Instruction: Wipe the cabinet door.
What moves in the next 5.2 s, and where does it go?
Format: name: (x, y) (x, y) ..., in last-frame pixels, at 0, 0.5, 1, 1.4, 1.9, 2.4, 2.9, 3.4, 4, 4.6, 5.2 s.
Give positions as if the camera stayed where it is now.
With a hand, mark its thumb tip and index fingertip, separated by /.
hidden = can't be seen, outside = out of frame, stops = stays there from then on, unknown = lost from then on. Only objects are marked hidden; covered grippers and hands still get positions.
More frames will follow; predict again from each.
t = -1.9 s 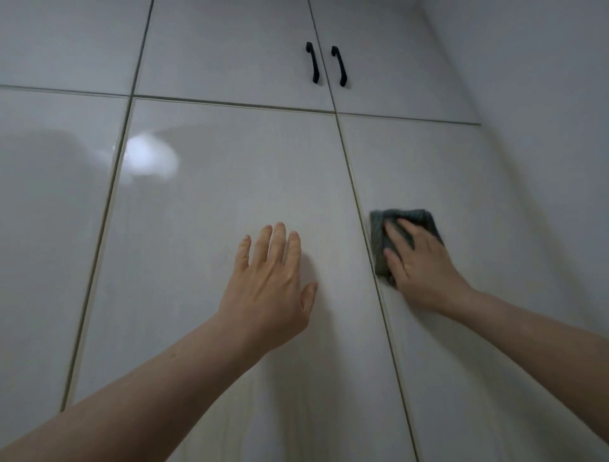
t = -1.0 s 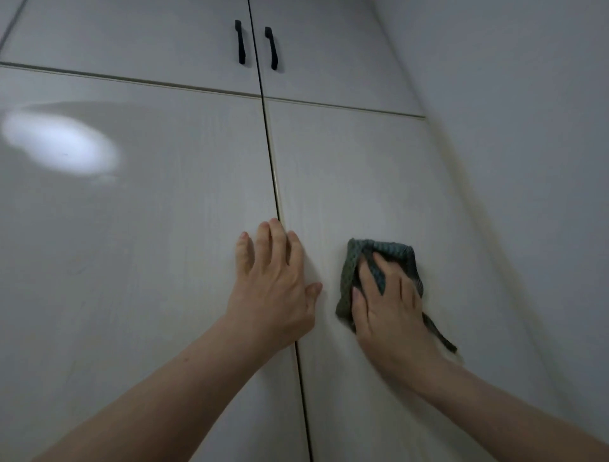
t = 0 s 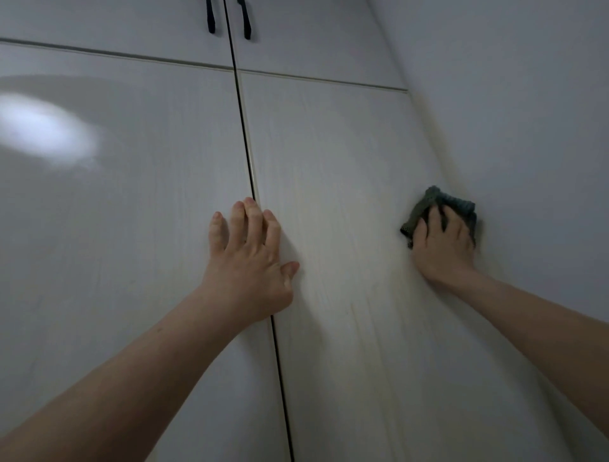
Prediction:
teal woven cleaning cloth: (440, 218) (448, 278) (404, 334) (366, 358) (336, 333) (465, 296) (375, 311) (163, 428) outside outside outside
left hand: (293, 255)/(265, 204) (291, 275)/(267, 218) (294, 345)/(274, 259) (295, 347)/(273, 261) (294, 347)/(273, 261) (294, 347)/(274, 260) (267, 344)/(254, 265) outside outside outside outside
right hand: (420, 222)/(434, 204) (429, 289)/(442, 268) (385, 351)/(390, 320) (347, 385)/(346, 335) (315, 357)/(318, 310) (445, 309)/(461, 286) (355, 322)/(359, 287) outside/(130, 419) outside/(73, 439) outside outside

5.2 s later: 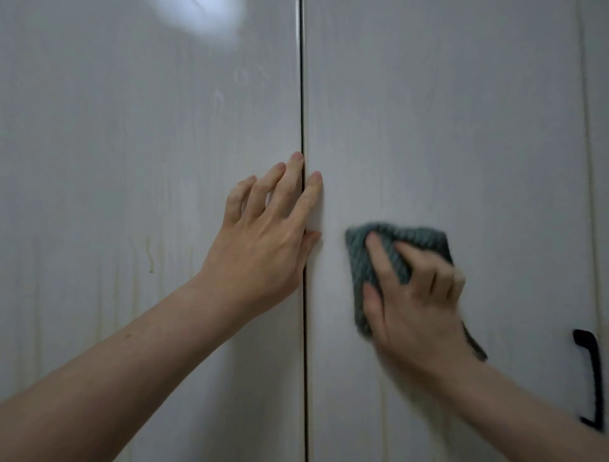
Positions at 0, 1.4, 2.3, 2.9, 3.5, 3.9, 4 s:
teal woven cleaning cloth: (399, 272) (194, 300) (143, 203) (133, 179) (152, 201) (75, 344) (60, 323)
left hand: (307, 230)/(303, 176) (16, 245)/outside (2, 251)/outside outside (8, 252)/outside outside outside
right hand: (369, 279)/(379, 234) (166, 319)/(165, 265) (116, 219)/(132, 165) (104, 192)/(114, 138) (120, 219)/(129, 164) (43, 371)/(38, 313) (33, 345)/(22, 287)

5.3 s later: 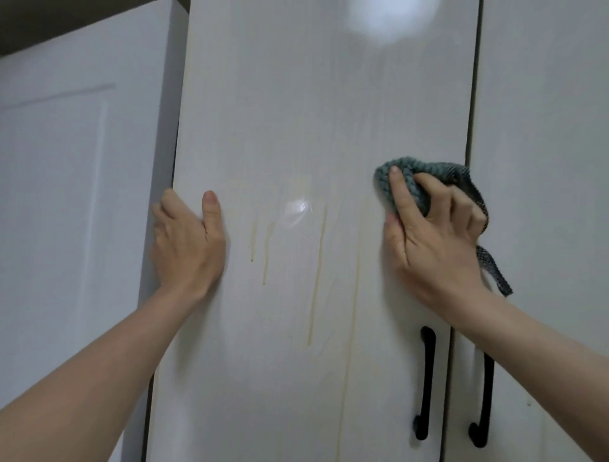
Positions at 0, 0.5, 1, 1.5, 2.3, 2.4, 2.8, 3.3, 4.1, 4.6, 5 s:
teal woven cleaning cloth: (430, 202) (381, 189) (301, 281) (257, 273) (228, 315) (234, 289) (229, 332) (248, 274) (312, 402) (353, 351) (387, 263)
left hand: (206, 194)/(175, 199) (206, 196)/(175, 199) (200, 200)/(173, 194) (185, 235)/(178, 211) (181, 292)/(183, 263) (185, 290)/(183, 264) (192, 355)/(179, 322) (194, 356)/(176, 322) (227, 352)/(175, 301) (283, 320)/(249, 270) (283, 319)/(248, 269)
right hand: (395, 213)/(402, 170) (358, 198)/(353, 161) (288, 301)/(271, 264) (241, 291)/(232, 250) (217, 339)/(201, 298) (220, 307)/(207, 265) (213, 354)/(203, 311) (227, 295)/(226, 251) (298, 424)/(284, 379) (326, 370)/(330, 324) (356, 286)/(367, 238)

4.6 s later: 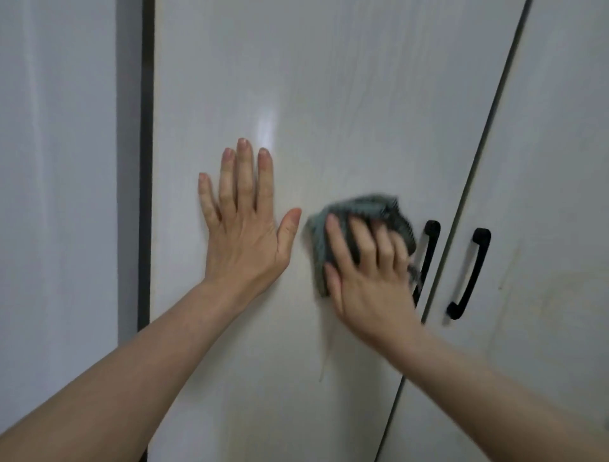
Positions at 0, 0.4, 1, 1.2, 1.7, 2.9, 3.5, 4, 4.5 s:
teal woven cleaning cloth: (359, 242) (408, 154) (548, 190) (545, 249) (607, 202) outside outside outside outside
left hand: (293, 208)/(256, 153) (292, 208)/(257, 150) (442, 254)/(425, 189) (502, 252)/(483, 188) (488, 252)/(481, 191) (561, 243)/(560, 183) (586, 231)/(582, 174) stops
right hand: (330, 260)/(339, 217) (372, 178)/(390, 126) (514, 194)/(550, 153) (510, 256)/(541, 222) (570, 207)/(604, 170) (602, 244)/outside outside (607, 302)/outside outside

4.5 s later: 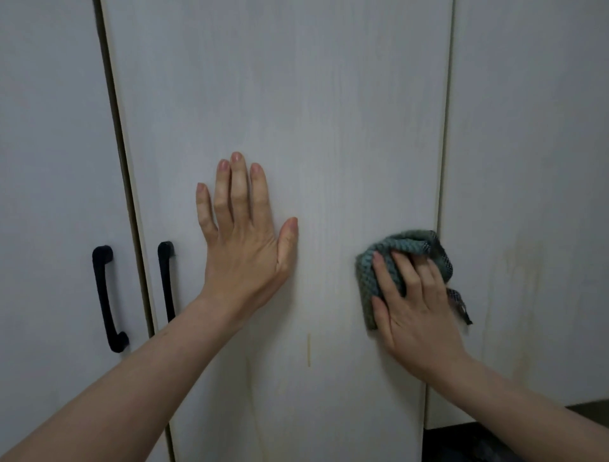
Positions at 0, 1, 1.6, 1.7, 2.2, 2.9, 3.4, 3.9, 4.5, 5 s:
teal woven cleaning cloth: (402, 273) (513, 178) (576, 189) (579, 196) (597, 178) outside (590, 233) (590, 277) outside outside
left hand: (287, 216)/(248, 163) (390, 201)/(357, 144) (492, 197)/(478, 140) (491, 196)/(477, 141) (495, 196)/(481, 140) (494, 197)/(483, 139) (491, 197)/(481, 139) (569, 196)/(553, 135) outside outside
right hand: (377, 291)/(383, 250) (480, 188)/(502, 146) (546, 197)/(570, 160) (550, 201)/(578, 169) (567, 184)/(592, 150) (580, 196)/(604, 165) (558, 240)/(577, 205) (559, 286)/(580, 251) outside outside

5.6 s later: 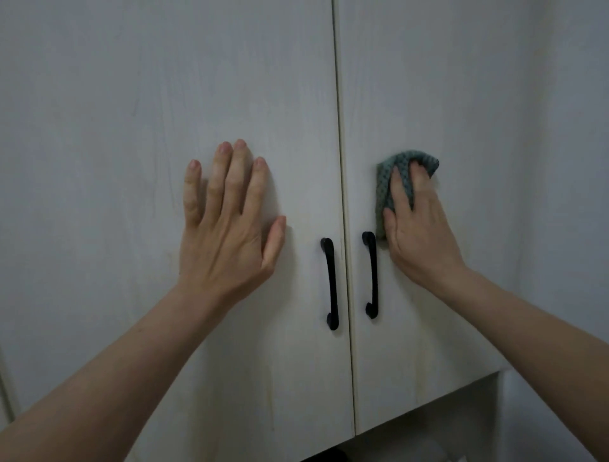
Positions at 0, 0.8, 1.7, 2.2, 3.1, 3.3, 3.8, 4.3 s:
teal woven cleaning cloth: (404, 191) (445, 214) (441, 262) (466, 259) (453, 254) (405, 340) (420, 319) (441, 316)
left hand: (278, 214)/(251, 154) (382, 223)/(356, 165) (380, 224)/(357, 167) (382, 222)/(358, 167) (383, 230)/(362, 177) (387, 255)/(375, 203) (384, 261)/(381, 215) (386, 265)/(384, 216)
right hand: (389, 208)/(400, 172) (429, 221)/(447, 191) (424, 269)/(438, 239) (448, 265)/(463, 240) (437, 259)/(454, 232) (383, 350)/(397, 315) (401, 327)/(420, 297) (425, 324)/(443, 296)

